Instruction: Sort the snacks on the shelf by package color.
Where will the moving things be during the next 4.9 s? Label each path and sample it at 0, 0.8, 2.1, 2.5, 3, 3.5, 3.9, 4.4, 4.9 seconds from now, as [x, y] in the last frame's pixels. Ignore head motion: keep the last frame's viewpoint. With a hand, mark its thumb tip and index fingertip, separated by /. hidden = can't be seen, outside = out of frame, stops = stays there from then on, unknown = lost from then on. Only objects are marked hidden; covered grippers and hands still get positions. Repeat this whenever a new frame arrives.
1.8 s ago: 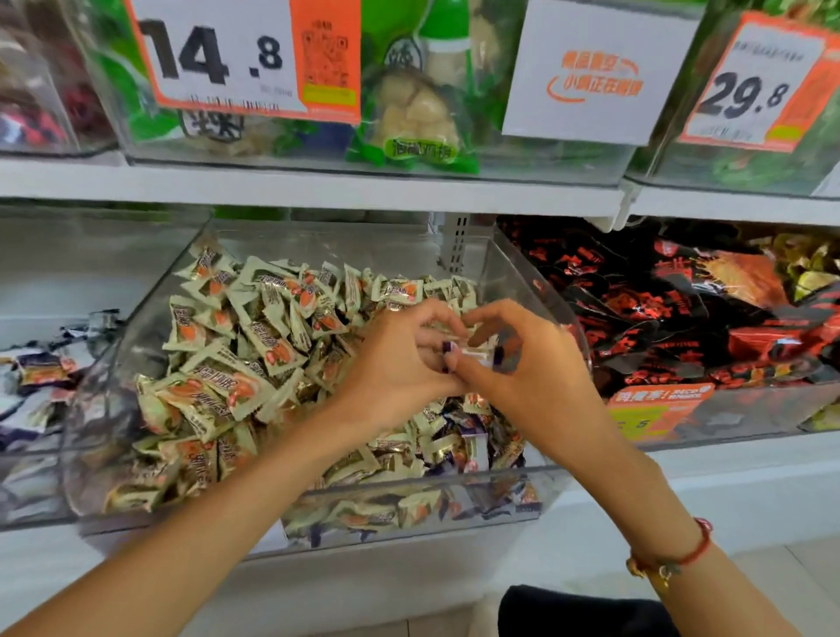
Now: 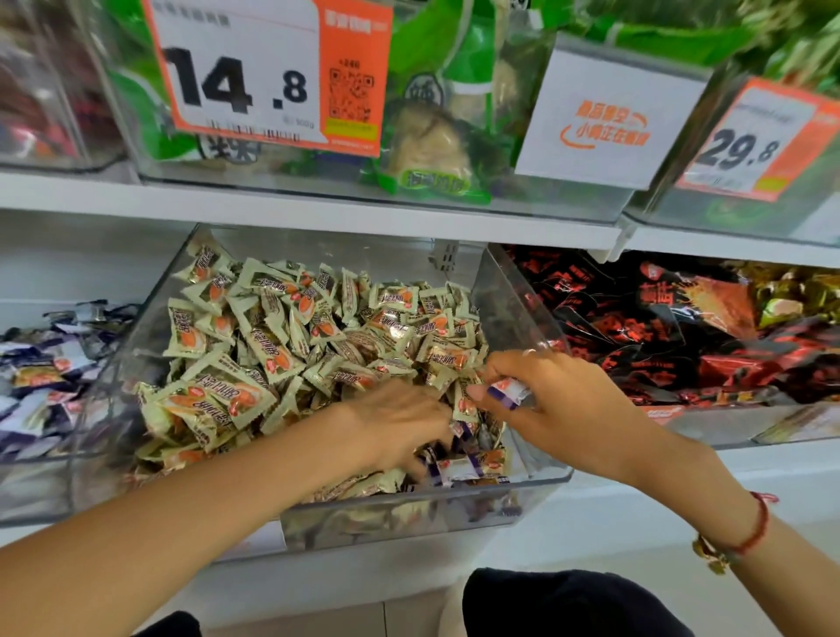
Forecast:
purple and white snack packets: [508, 391] [452, 426] [427, 328] [455, 315] [530, 327] [549, 327] [546, 329] [537, 331] [534, 337]
left hand: [431, 482]/[447, 444] [385, 401]/[393, 374] [380, 360]/[383, 341] [452, 378]/[455, 354] [505, 478]/[506, 452] [392, 399]/[418, 389] [481, 494]/[498, 464] [469, 367]/[458, 328] [477, 496]/[496, 462]
right hand: [465, 388]/[488, 395] [427, 460]/[438, 450] [402, 344]/[393, 350] [421, 310]/[425, 318] [493, 323]/[498, 326] [513, 318]/[520, 316] [510, 313]/[515, 327] [490, 325]/[510, 338] [482, 337]/[525, 350]

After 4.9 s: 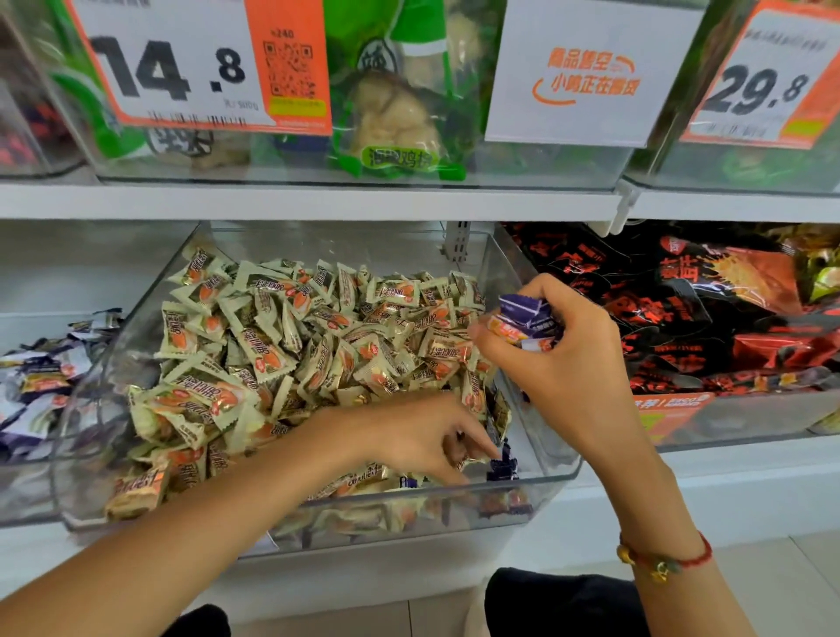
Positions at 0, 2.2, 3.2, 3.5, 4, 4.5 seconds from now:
purple and white snack packets: [525, 320] [522, 326] [13, 345] hidden hidden hidden
left hand: [480, 494]/[502, 458] [504, 477]/[492, 475] outside outside [464, 418]/[488, 408] [485, 400]/[489, 393]
right hand: [469, 324]/[516, 336] [480, 338]/[477, 278] outside [144, 350]/[129, 342] [520, 372]/[494, 358] [506, 362]/[494, 354]

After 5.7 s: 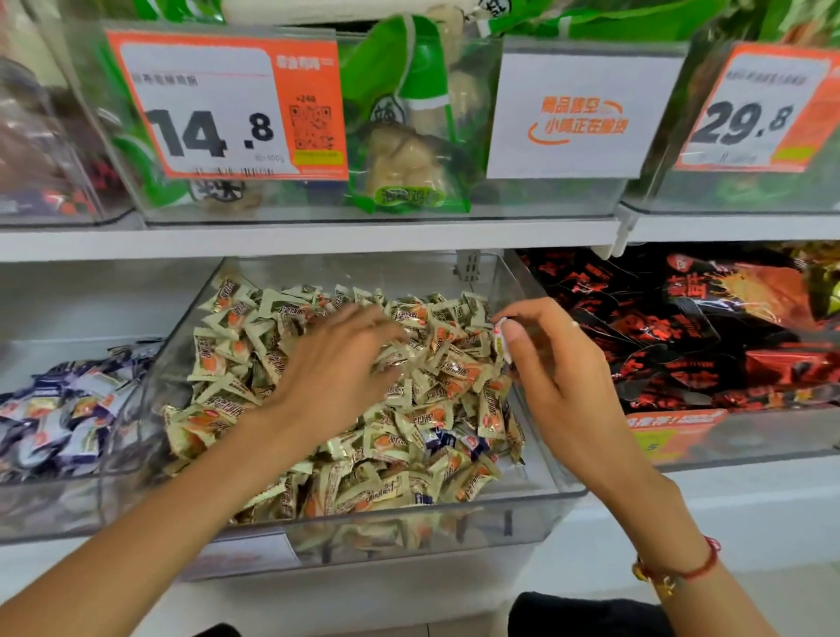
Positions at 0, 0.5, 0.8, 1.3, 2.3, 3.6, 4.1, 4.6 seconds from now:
purple and white snack packets: [503, 340] [507, 349] [509, 355] [535, 349] [531, 342] [535, 363] [556, 349] [562, 348]
left hand: [407, 363]/[414, 330] [466, 434]/[472, 410] [446, 374]/[463, 365] [493, 520]/[509, 489] [476, 423]/[483, 401] [508, 377]/[510, 370] [486, 428]/[487, 411] [491, 438]/[509, 419]
right hand: [505, 323]/[492, 327] [476, 350]/[498, 336] [471, 348]/[471, 335] [507, 333]/[526, 360] [516, 311]/[516, 347] [495, 344]/[506, 340] [531, 323]/[536, 323] [539, 325]/[528, 317]

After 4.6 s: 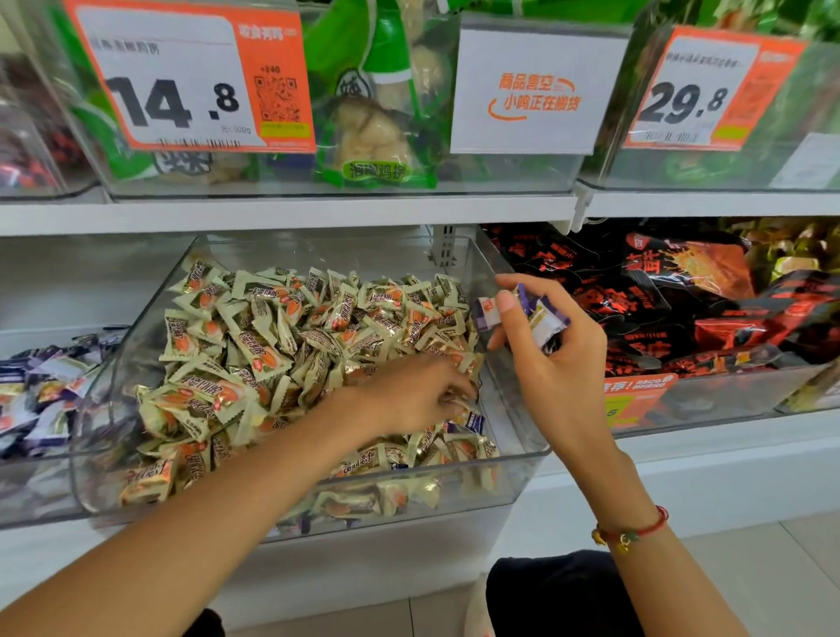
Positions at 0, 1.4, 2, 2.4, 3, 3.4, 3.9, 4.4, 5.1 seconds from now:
purple and white snack packets: [525, 317] [366, 335] [12, 391] hidden hidden hidden hidden hidden hidden
purple and white snack packets: hidden hidden hidden hidden hidden hidden hidden [378, 400] [321, 341]
left hand: [464, 410]/[481, 393] [321, 353]/[319, 318] outside [122, 416]/[136, 357] [69, 363]/[83, 333] [410, 430]/[432, 409] [373, 406]/[376, 391] [376, 394]/[383, 360] [327, 343]/[326, 322]
right hand: [504, 296]/[494, 289] [310, 334]/[307, 313] [10, 417]/outside [151, 358]/[147, 321] [297, 376]/[265, 365] [448, 398]/[418, 391] [399, 417]/[381, 382] [399, 378]/[415, 388] [380, 301]/[394, 278]

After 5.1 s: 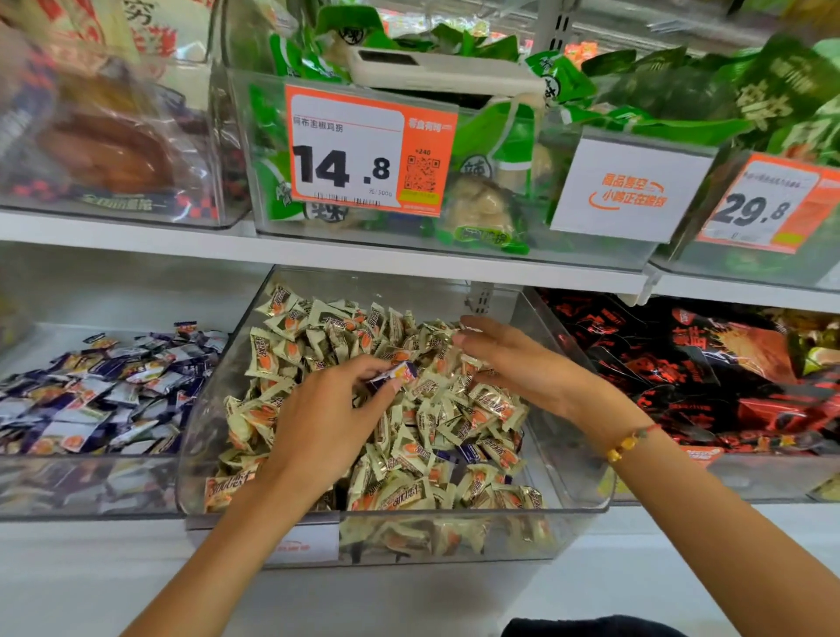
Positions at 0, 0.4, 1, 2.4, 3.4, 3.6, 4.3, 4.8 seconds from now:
purple and white snack packets: [392, 376] [410, 382] [407, 384] [394, 354] [396, 369] [389, 370] [404, 367] [407, 368]
left hand: [401, 378]/[397, 357] [421, 387]/[419, 362] [423, 390]/[417, 369] [395, 340]/[393, 324] [400, 351]/[397, 342] [392, 354]/[387, 349] [415, 351]/[414, 343] [418, 351]/[413, 343]
right hand: [448, 344]/[455, 323] [474, 452]/[445, 433] [474, 437]/[463, 436] [439, 445]/[442, 427] [446, 472]/[442, 454] [460, 430]/[464, 427] [446, 422]/[433, 385] [478, 485]/[476, 469]

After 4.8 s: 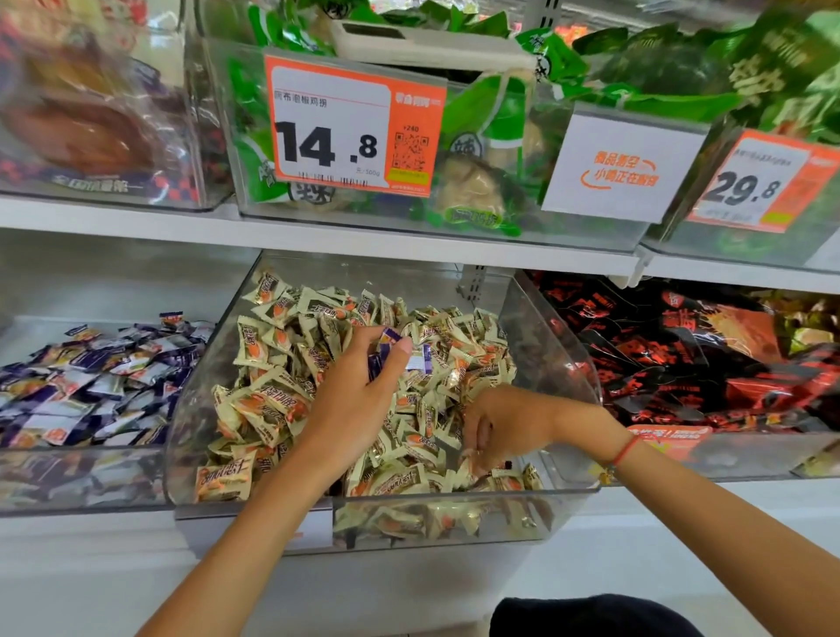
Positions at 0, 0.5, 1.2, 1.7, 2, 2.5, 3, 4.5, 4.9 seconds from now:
purple and white snack packets: [399, 355] [393, 353] [386, 365] [344, 338] [157, 325] [116, 352] hidden hidden hidden
left hand: [410, 337]/[405, 329] [403, 334]/[401, 326] [403, 346]/[392, 331] [331, 311]/[342, 307] [181, 295]/[189, 287] [138, 359]/[93, 298] [142, 335]/[136, 307] [387, 427]/[403, 409] [396, 401]/[406, 386]
right hand: [472, 470]/[470, 454] [472, 416]/[462, 416] [474, 468]/[471, 459] [364, 348]/[364, 320] [204, 331]/[197, 298] [214, 379]/[187, 342] [297, 375]/[269, 341] [480, 430]/[446, 430] [425, 388]/[451, 349]

